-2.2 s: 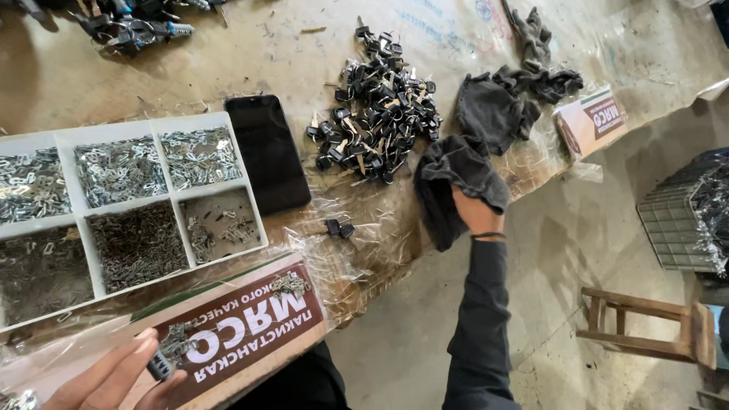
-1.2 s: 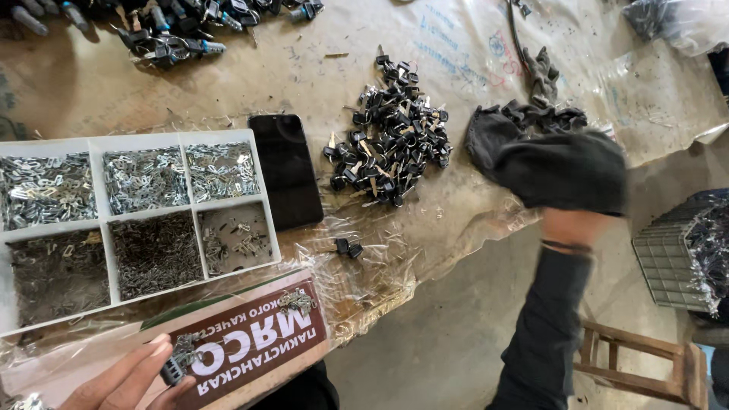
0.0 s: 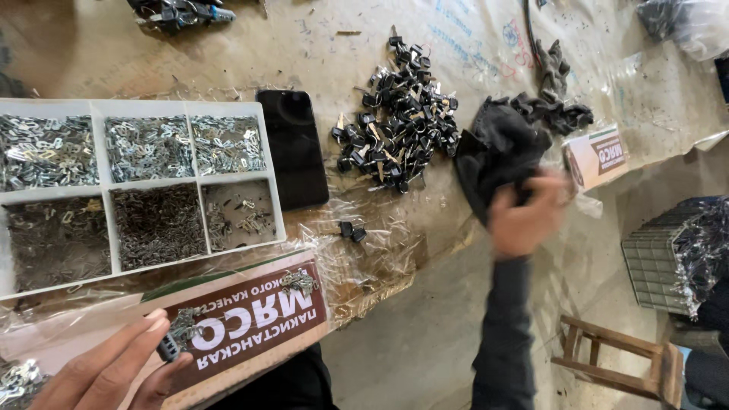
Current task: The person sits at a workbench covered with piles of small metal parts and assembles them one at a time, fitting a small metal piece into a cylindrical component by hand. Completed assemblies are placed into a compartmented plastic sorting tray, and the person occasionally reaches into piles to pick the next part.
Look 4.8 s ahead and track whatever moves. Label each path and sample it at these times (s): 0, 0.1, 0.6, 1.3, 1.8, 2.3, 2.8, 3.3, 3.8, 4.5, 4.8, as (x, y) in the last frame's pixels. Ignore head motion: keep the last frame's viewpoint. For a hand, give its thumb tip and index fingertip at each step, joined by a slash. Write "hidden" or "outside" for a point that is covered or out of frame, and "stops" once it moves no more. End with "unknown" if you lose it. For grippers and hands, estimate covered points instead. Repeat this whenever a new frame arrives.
black cloth rag: (496, 159) (488, 155) (462, 180) (454, 182) stops
grey lock cylinder with blue cap: (167, 346) (167, 347) (184, 343) (134, 383) (219, 372) (196, 352) (186, 349) (71, 253) (110, 223) (109, 228) (105, 234)
left hand: (174, 365)/(161, 326) (175, 367)/(163, 327) (188, 366)/(178, 322) (146, 394)/(121, 361) (217, 389)/(204, 353) (197, 369)/(181, 335) (190, 366)/(162, 337) (92, 278)/(43, 229) (122, 248)/(84, 199) (126, 248)/(78, 205) (121, 253)/(78, 205)
right hand: (511, 189)/(528, 182) (461, 205)/(480, 189) (435, 252)/(460, 229) outside/(185, 371) (238, 372)/(242, 343) (245, 335)/(242, 317) (230, 334)/(218, 298) (155, 223)/(152, 197) (140, 197)/(126, 185) (150, 223)/(146, 213) (157, 230)/(156, 222)

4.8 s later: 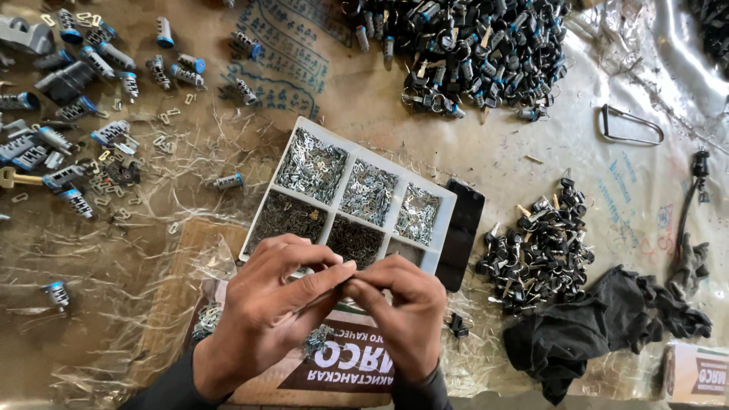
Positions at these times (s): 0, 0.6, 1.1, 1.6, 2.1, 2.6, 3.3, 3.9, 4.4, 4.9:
grey lock cylinder with blue cap: (344, 285) (348, 289) (347, 291) (339, 269) (341, 269) (343, 272) (345, 278) (340, 267) stops
left hand: (336, 297)/(349, 264) (344, 303)/(350, 266) (344, 306)/(351, 271) (337, 288)/(340, 247) (336, 284)/(333, 249) (341, 290)/(337, 253) (340, 291)/(345, 258) (332, 281)/(336, 246) (337, 278)/(339, 242) (339, 283)/(339, 247)
right hand: (354, 283)/(355, 276) (361, 281)/(355, 286) (362, 289)/(365, 285) (369, 245)/(378, 237) (353, 274)/(355, 271) (358, 278)/(356, 278) (356, 279)/(359, 275) (349, 259)/(351, 243) (361, 240)/(369, 233) (360, 265)/(359, 263)

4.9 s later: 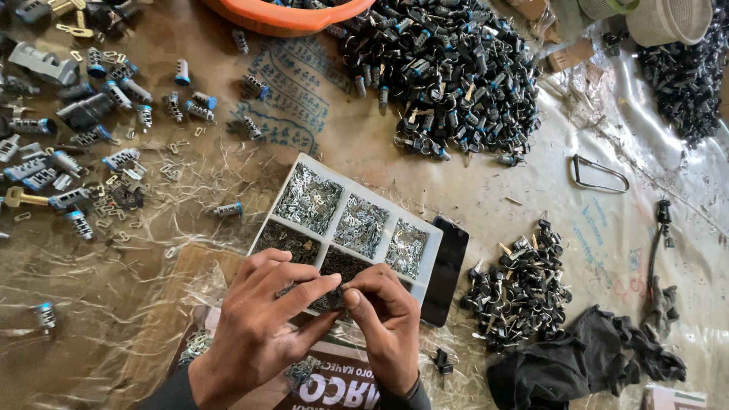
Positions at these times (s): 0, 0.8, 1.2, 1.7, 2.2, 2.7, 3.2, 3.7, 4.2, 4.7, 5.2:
grey lock cylinder with blue cap: (335, 297) (339, 303) (341, 304) (337, 309) (337, 307) (336, 305) (332, 301) (336, 307) (338, 307) (336, 312) (326, 384)
left hand: (329, 313)/(331, 277) (328, 315)/(340, 285) (329, 318)/(345, 289) (338, 322)/(336, 288) (334, 322)/(336, 287) (333, 318)/(335, 283) (330, 317)/(332, 279) (333, 321)/(337, 286) (332, 321)/(341, 288) (332, 324)/(333, 291) (326, 408)/(335, 358)
right hand: (349, 296)/(348, 294) (345, 309)/(348, 302) (344, 310)/(345, 308) (352, 306)/(346, 310) (350, 289)/(357, 277) (341, 276)/(346, 268) (354, 291)/(356, 294) (347, 309)/(350, 301) (338, 310)/(345, 300) (361, 310)/(369, 302) (367, 402)/(374, 384)

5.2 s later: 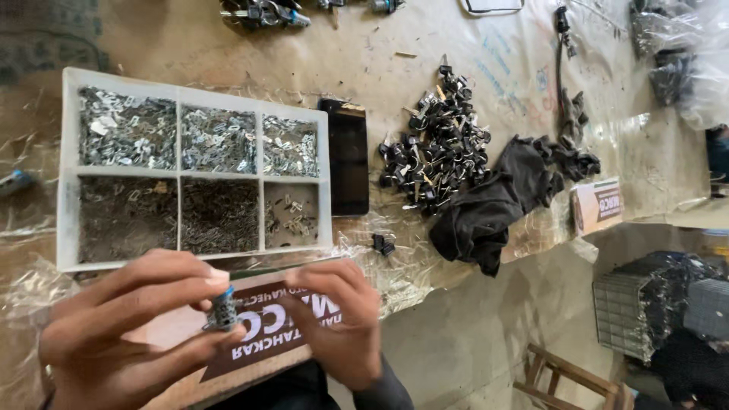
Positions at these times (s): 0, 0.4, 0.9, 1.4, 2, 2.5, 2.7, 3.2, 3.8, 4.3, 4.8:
grey lock cylinder with blue cap: (223, 309) outside outside (237, 407) outside (212, 402) (227, 404) (238, 390) (244, 394) (251, 395) (254, 385)
left hand: (238, 330)/(219, 280) outside/(171, 402) outside/(179, 398) outside/(228, 383) outside/(228, 391) outside/(202, 381) outside/(215, 384) outside/(228, 368) outside/(236, 370) outside/(246, 370) (253, 406)/(252, 360)
right hand: (296, 304)/(299, 285) (261, 374)/(263, 352) (252, 378)/(254, 357) (278, 389)/(287, 378) (249, 390)/(255, 364) (245, 381)/(244, 369) (256, 380)/(268, 371) (277, 375)/(284, 364) (264, 377)/(268, 370) (278, 357)/(290, 328) (287, 367)/(297, 342)

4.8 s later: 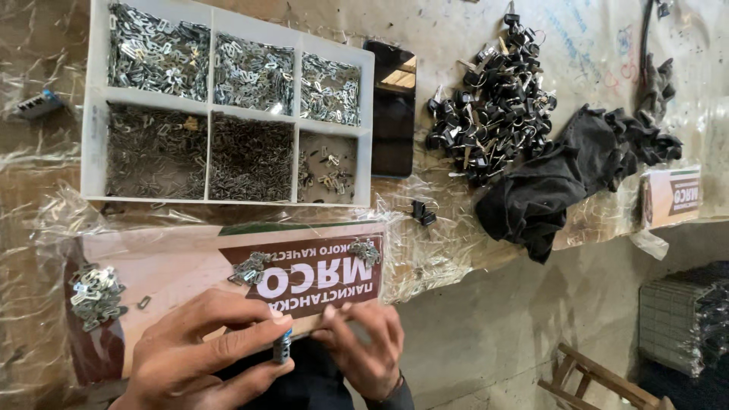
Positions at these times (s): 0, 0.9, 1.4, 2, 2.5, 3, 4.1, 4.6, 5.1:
grey lock cylinder with blue cap: (282, 346) (285, 360) (287, 367) (240, 349) (262, 361) (275, 367) (160, 363) (210, 362) (187, 372)
left hand: (280, 367)/(282, 320) (283, 382)/(280, 333) (281, 383)/(285, 342) (244, 372)/(232, 324) (266, 380)/(258, 334) (276, 391)/(265, 342) (173, 385)/(132, 354) (214, 384)/(186, 347) (190, 389)/(156, 356)
right hand: (316, 333)/(328, 308) (327, 360)/(340, 354) (303, 363)/(312, 356) (295, 332)/(310, 323) (311, 347)/(316, 344) (290, 362)/(306, 359) (219, 375)/(218, 363) (240, 365)/(247, 352) (235, 354)/(242, 322)

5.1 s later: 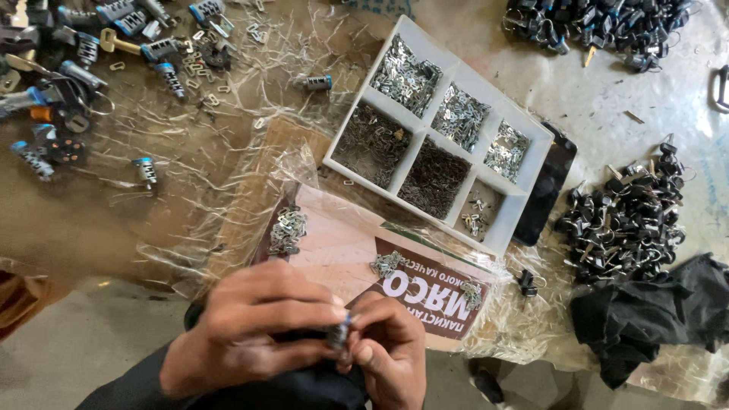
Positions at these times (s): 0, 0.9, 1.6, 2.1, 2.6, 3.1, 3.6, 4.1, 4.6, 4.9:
grey lock cylinder with blue cap: (338, 334) (308, 323) (385, 349) (387, 345) (374, 337) (388, 345) (396, 359) (397, 359) (394, 336) (408, 318)
left hand: (327, 348)/(329, 310) (304, 339)/(299, 296) (380, 369)/(385, 324) (381, 367)/(387, 318) (368, 354)/(374, 309) (376, 365)/(383, 322) (385, 381)/(397, 335) (384, 379)/(401, 337) (372, 336)/(395, 324) (392, 323)/(407, 305)
right hand: (346, 337)/(355, 312) (315, 343)/(329, 343) (388, 366)/(391, 357) (399, 358)/(401, 348) (373, 368)/(379, 357) (409, 366)/(413, 361) (397, 369)/(401, 361) (401, 370)/(412, 347) (515, 308)/(531, 305) (529, 301)/(543, 297)

